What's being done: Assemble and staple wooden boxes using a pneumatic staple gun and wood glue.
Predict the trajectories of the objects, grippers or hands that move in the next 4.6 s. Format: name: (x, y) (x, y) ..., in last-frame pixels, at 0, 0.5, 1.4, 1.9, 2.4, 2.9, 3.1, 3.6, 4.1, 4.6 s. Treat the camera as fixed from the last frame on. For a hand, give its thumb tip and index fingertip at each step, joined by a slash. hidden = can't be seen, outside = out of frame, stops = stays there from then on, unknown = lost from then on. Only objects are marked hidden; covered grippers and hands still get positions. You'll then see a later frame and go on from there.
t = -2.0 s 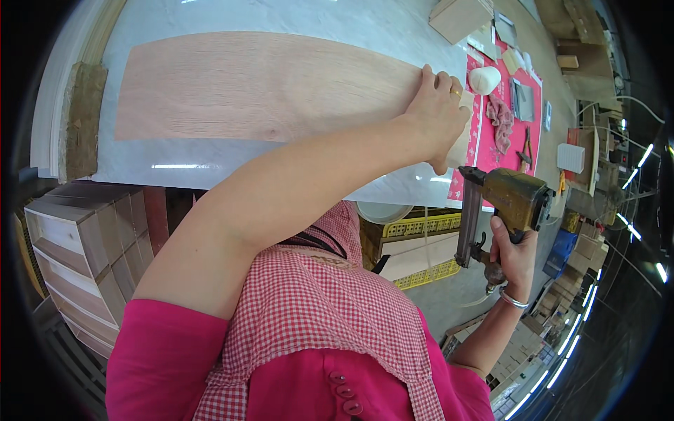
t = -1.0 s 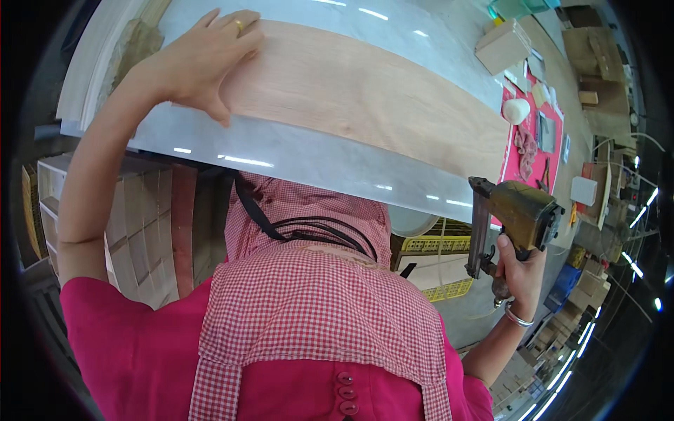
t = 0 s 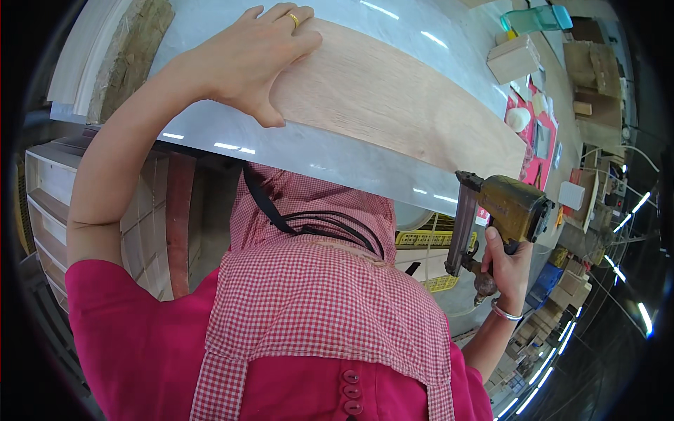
long wooden box: (395, 97) (352, 89) (340, 80) (326, 60) (324, 50) (256, 150) (206, 145) (328, 40) (349, 40) (378, 40)
pneumatic staple gun: (504, 214) (484, 197) (460, 182) (390, 115) (380, 104) (397, 178) (389, 180) (493, 179) (504, 197) (500, 198)
left hand: (272, 109)/(302, 46) (262, 104)/(291, 40) (254, 100)/(279, 44) (263, 97)/(284, 52) (266, 97)/(286, 48) (188, 233)/(176, 180) (184, 271)/(146, 230) (362, 183)/(355, 135) outside (315, 210)/(333, 209)
right hand: (489, 227)/(490, 229) (463, 221)/(469, 213) (437, 214)/(444, 203) (366, 163)/(379, 148) (355, 153)/(371, 143) (372, 230)/(386, 196) (374, 227)/(384, 200) (477, 206)/(490, 195) (493, 218)/(515, 194) (494, 216)/(499, 210)

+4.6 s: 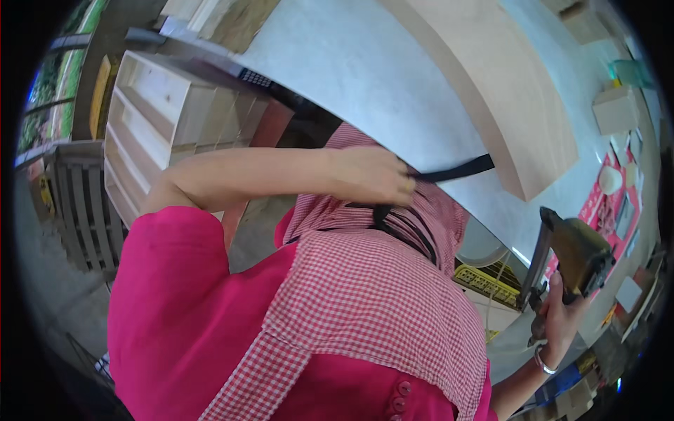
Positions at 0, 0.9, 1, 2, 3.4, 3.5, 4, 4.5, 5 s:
long wooden box: (500, 79) (500, 79) (500, 79) (500, 79) (476, 50) (470, 49) (479, 50) (487, 55) (489, 61)
pneumatic staple gun: (571, 258) (566, 275) (565, 274) (548, 272) (588, 231) (592, 228) (597, 226) (614, 215) (613, 207)
left hand: (390, 191)/(409, 199) (300, 223)/(298, 220) (297, 241)/(296, 239) (322, 230)/(323, 214) outside outside outside outside outside
right hand: (558, 274)/(565, 271) (553, 290)/(553, 295) (551, 288)/(553, 291) (528, 288)/(545, 278) (570, 249)/(576, 245) (575, 248)/(583, 242) (580, 245)/(593, 230) (599, 235)/(610, 219) (600, 231)/(610, 219)

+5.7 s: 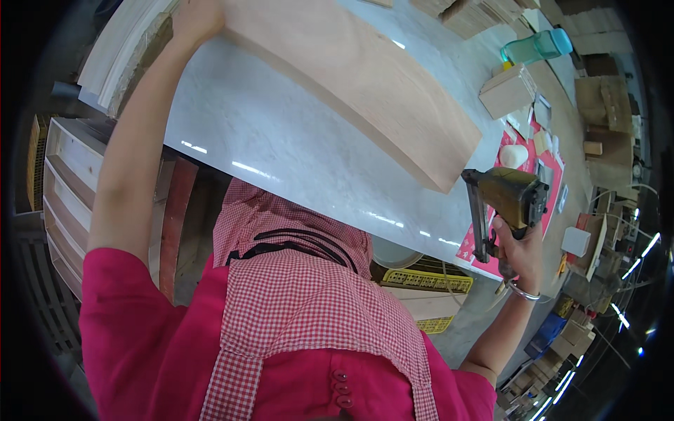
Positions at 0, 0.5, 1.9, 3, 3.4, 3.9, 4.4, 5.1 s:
long wooden box: (358, 79) (362, 133) (374, 133) (369, 125) (372, 126) (378, 127) (355, 117) (360, 112)
pneumatic staple gun: (508, 201) (526, 249) (490, 245) (449, 233) (381, 209) (370, 217) (303, 183) (265, 170)
left hand: (209, 11)/(202, 3) (226, 157)/(227, 119) (253, 145)/(256, 95) (259, 148)/(275, 92) (263, 147)/(271, 101) (268, 149)/(275, 101) (253, 165)/(272, 81) (264, 162)/(278, 78)
right hand: (497, 219)/(502, 218) (515, 257)/(515, 265) (480, 259)/(481, 261) (442, 255)/(449, 250) (388, 242)/(400, 232) (373, 244)/(384, 241) (332, 226)/(352, 215) (296, 218)/(323, 207)

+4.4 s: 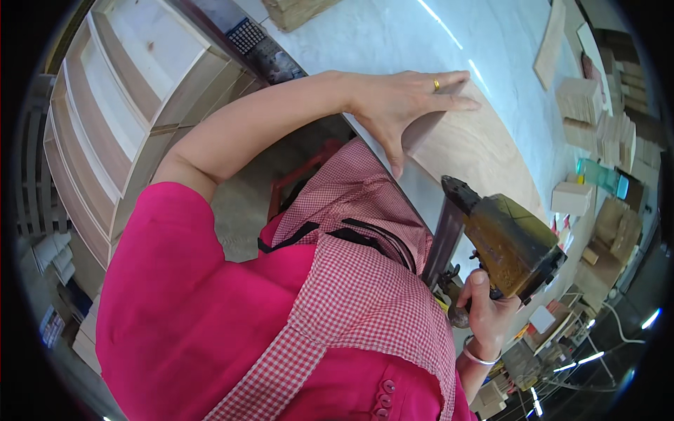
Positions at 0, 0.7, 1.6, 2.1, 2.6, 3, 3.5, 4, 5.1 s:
long wooden box: (479, 158) (470, 147) (454, 154) (450, 146) (461, 152) (534, 209) (489, 179) (492, 189) (37, 239)
pneumatic staple gun: (503, 244) (489, 222) (520, 172) (516, 153) (538, 178) (551, 306) (515, 288) (529, 307) (529, 307)
left hand: (397, 161)/(476, 110) (406, 163)/(481, 111) (408, 169)/(476, 79) (411, 169)/(474, 75) (404, 167)/(472, 80) (398, 173)/(441, 76) (353, 67)/(321, 77) (411, 119)/(405, 103) (69, 256)/(58, 246)
right hand: (477, 267)/(478, 257) (463, 254)/(468, 245) (508, 208)/(510, 205) (508, 193)/(511, 193) (524, 213)/(527, 211) (532, 307)/(540, 304) (494, 292)/(508, 295) (459, 206)/(461, 189) (455, 158)/(457, 146)

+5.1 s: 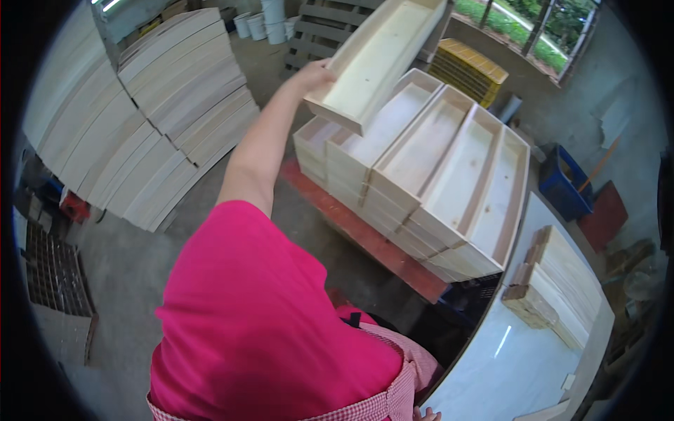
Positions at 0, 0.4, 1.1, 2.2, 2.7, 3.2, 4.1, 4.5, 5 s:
long wooden box: (381, 58) (334, 93) (342, 110) (462, 166) stops
long pale wooden plank: hidden hidden hidden (572, 327) (567, 309) (579, 312) (491, 395) (493, 416) outside
left hand: (338, 83)/(345, 70) (299, 110)/(305, 99) (318, 106)/(319, 104) (503, 386)/(508, 379) (550, 309)/(559, 287) (580, 303)/(577, 298) outside outside outside
right hand: (435, 414)/(437, 413) (435, 397)/(443, 394) (416, 392)/(422, 388) outside outside outside outside outside outside

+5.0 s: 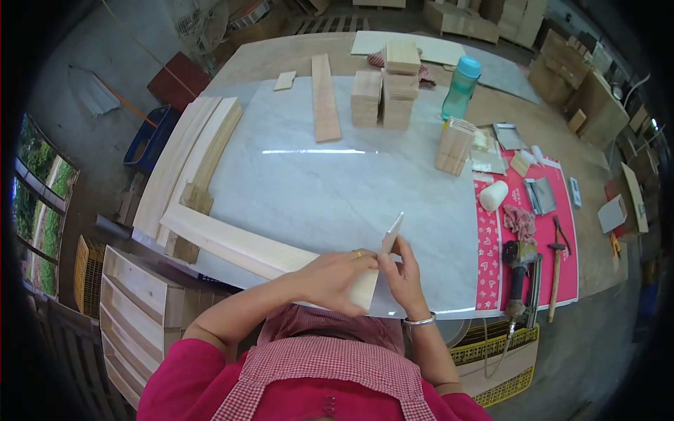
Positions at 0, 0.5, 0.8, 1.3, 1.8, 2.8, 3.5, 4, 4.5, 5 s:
pneumatic staple gun: (520, 268) (520, 268) (520, 268) (520, 268) (520, 268) (520, 268) (520, 268) (520, 268) (520, 268) (528, 256)
long pale wooden plank: (263, 256) (263, 251) (275, 242) (292, 246) (297, 243) (296, 241) (295, 242) (286, 242) (269, 243) (255, 238)
small wooden end panel: (393, 234) (411, 249) (379, 255) (375, 261) (375, 260) (375, 261) (377, 258) (376, 261) (379, 257) (391, 250)
left hand: (361, 310)/(376, 268) (359, 297)/(376, 251) (364, 282)/(375, 232) (366, 283)/(375, 236) (365, 281)/(375, 237) (363, 280)/(373, 236) (364, 279)/(375, 235) (364, 280)/(372, 235) (368, 278)/(375, 234) (378, 274)/(384, 232)
right hand: (381, 259)/(392, 237) (388, 260)/(398, 239) (372, 262)/(385, 240) (360, 265)/(380, 241) (359, 265)/(378, 240) (363, 277)/(384, 249) (360, 303)/(375, 277) (355, 302)/(385, 252) (456, 290)/(473, 266) (527, 269)/(540, 259)

